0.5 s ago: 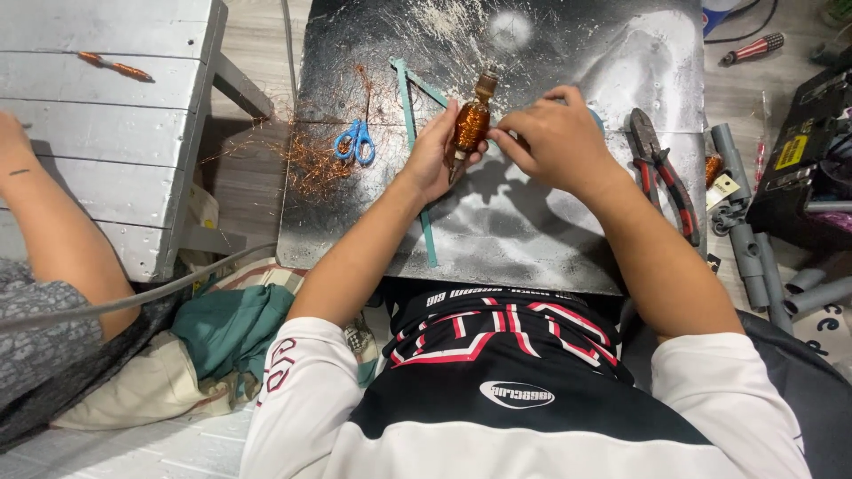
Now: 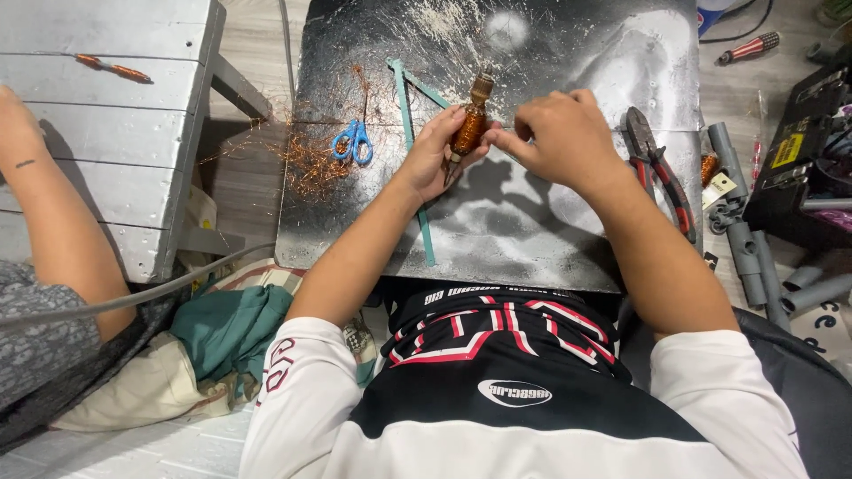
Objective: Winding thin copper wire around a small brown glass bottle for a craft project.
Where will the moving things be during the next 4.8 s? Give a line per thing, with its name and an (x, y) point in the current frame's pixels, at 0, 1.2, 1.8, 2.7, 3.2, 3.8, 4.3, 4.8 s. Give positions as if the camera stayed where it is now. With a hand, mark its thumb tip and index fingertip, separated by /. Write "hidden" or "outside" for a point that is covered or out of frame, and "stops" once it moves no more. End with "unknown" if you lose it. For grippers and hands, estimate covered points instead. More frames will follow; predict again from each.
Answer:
left hand: (465, 112)/(477, 113) (462, 115)/(467, 105) (464, 107)/(480, 120) (441, 98)/(470, 117) (467, 116)/(469, 118) (464, 109)/(457, 122) (475, 124)/(460, 121) (477, 123)/(461, 124)
right hand: (485, 132)/(523, 141) (490, 139)/(509, 141) (488, 136)/(507, 135) (488, 144)/(488, 136) stops

